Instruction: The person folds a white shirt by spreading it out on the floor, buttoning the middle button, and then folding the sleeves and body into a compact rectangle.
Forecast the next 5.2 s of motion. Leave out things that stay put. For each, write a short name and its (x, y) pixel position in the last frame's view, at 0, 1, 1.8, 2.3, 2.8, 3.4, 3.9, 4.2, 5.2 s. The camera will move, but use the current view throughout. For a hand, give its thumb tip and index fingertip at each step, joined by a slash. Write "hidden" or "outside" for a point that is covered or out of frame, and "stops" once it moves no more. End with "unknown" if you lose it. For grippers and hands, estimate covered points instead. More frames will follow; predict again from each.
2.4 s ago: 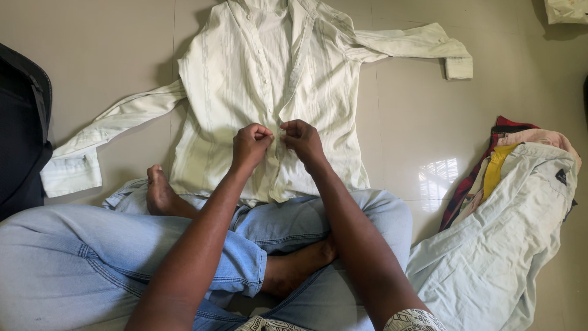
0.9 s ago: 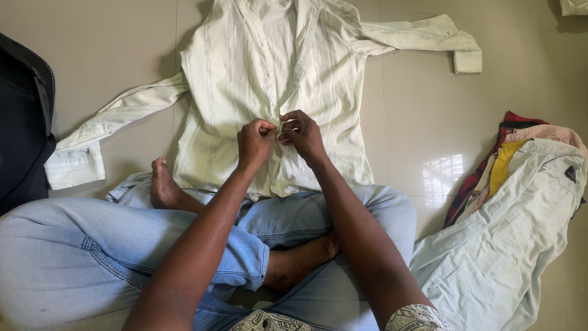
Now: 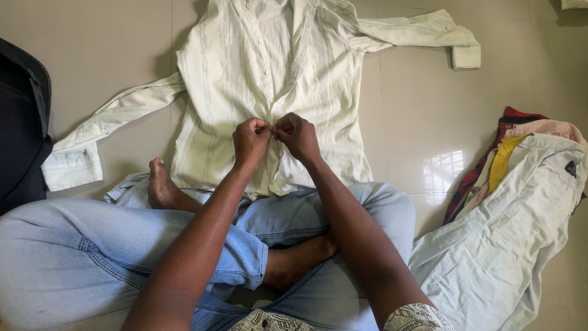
left hand: (269, 128)/(268, 126) (277, 164)/(256, 127) (267, 126)/(270, 122) (271, 127)/(272, 125) (275, 122)/(276, 120) stops
right hand: (276, 132)/(279, 126) (292, 154)/(303, 114) (277, 128)/(283, 130) (289, 124)/(285, 121) (283, 123)/(280, 123) (286, 124)/(290, 109) stops

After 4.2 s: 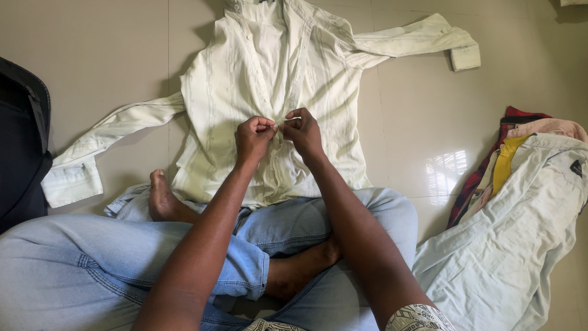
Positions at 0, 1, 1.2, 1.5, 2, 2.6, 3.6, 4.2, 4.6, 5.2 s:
white long-sleeved button-up shirt: (273, 105) (273, 105) (272, 105) (272, 104) (272, 101) (272, 101) (273, 123) stops
left hand: (274, 128)/(273, 124) (273, 127)/(271, 125) (273, 128)/(272, 124) (275, 126)/(276, 124) (272, 122)/(270, 122) (271, 130)/(263, 118) (263, 143)/(256, 136) (261, 139)/(255, 136) (268, 136)/(265, 133) (271, 130)/(268, 130)
right hand: (282, 127)/(289, 118) (281, 129)/(284, 117) (280, 129)/(285, 118) (279, 126)/(286, 118) (277, 128)/(278, 123) (281, 128)/(285, 118) (296, 127)/(306, 133) (278, 129)/(285, 123) (284, 133)/(278, 130) (275, 127)/(273, 129)

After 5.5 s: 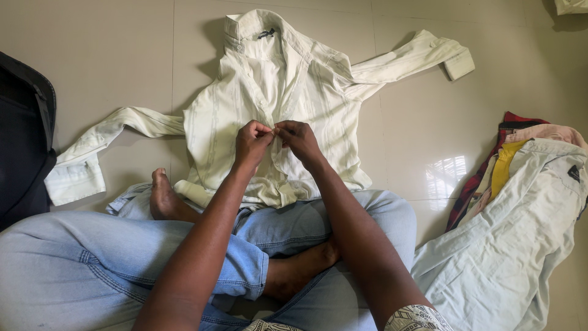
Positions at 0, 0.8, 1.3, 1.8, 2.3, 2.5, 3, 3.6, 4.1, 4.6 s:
right hand: (278, 130)/(274, 129) (278, 133)/(283, 121) (282, 130)/(288, 121) (280, 130)/(285, 123) (279, 129)/(285, 125) (281, 128)/(282, 123) (277, 132)/(284, 119) (274, 131)/(279, 125) (277, 133)/(277, 126) (276, 132)/(277, 130)

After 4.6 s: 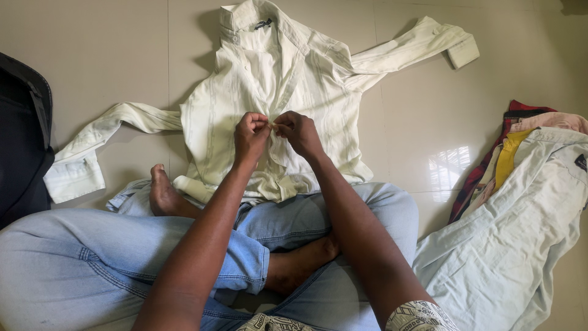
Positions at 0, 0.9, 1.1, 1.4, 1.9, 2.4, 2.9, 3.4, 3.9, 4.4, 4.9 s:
white long-sleeved button-up shirt: (272, 115) (276, 143) (280, 140) (275, 137) (278, 131) (272, 132) stops
left hand: (269, 124)/(266, 119) (258, 137)/(251, 128) (254, 97)/(235, 85) (233, 62)/(219, 54) (263, 107)/(254, 85) (257, 136)/(254, 125) (260, 129)/(260, 125) (268, 128)/(268, 125) (269, 126)/(265, 124) (271, 124)/(270, 120) (272, 127)/(270, 122)
right hand: (276, 127)/(277, 125) (298, 129)/(308, 123) (295, 126)/(310, 116) (288, 128)/(291, 114) (293, 127)/(294, 117) (284, 137)/(292, 122) (277, 131)/(275, 128) (276, 126)/(274, 128) (276, 128)/(274, 123) (278, 125)/(289, 113) (280, 124)/(289, 112)

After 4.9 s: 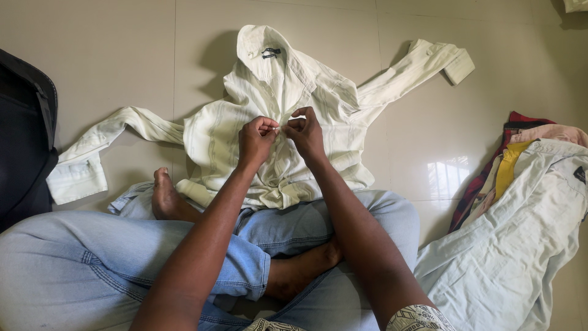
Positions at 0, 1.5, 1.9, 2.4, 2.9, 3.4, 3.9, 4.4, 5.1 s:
white long-sleeved button-up shirt: (277, 134) (279, 135) (278, 135) (277, 134) (278, 134) (277, 143) (277, 145) stops
left hand: (277, 130)/(275, 125) (279, 128)/(277, 125) (274, 126)/(275, 126) (275, 125)/(271, 122) (275, 128)/(272, 122) (277, 165)/(265, 140) (265, 121)/(261, 119) (262, 128)/(266, 120) (261, 125)/(262, 121)
right hand: (285, 128)/(294, 116) (283, 129)/(292, 119) (279, 131)/(288, 122) (282, 131)/(282, 124) (284, 131)/(283, 126) (295, 156)/(310, 135) (296, 124)/(302, 140) (292, 124)/(296, 120) (294, 130)/(284, 120)

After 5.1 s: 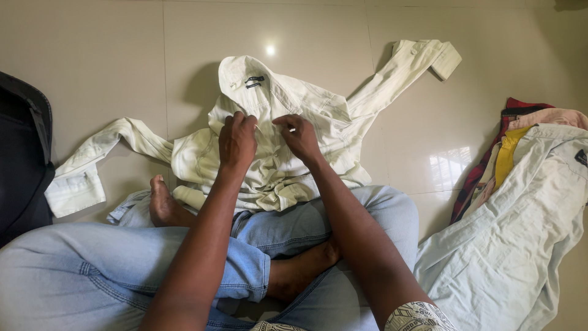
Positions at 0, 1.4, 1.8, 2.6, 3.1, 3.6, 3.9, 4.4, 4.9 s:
left hand: (252, 127)/(253, 124) (268, 124)/(267, 120) (270, 127)/(269, 123) (271, 127)/(268, 125) (269, 126)/(266, 125) (270, 126)/(270, 126) (269, 128)/(270, 128) (267, 126)/(266, 124) (264, 131)/(261, 123)
right hand: (285, 130)/(275, 121) (274, 128)/(281, 117) (279, 127)/(286, 116) (279, 125)/(285, 119) (279, 125)/(282, 121) (275, 129)/(282, 121) stops

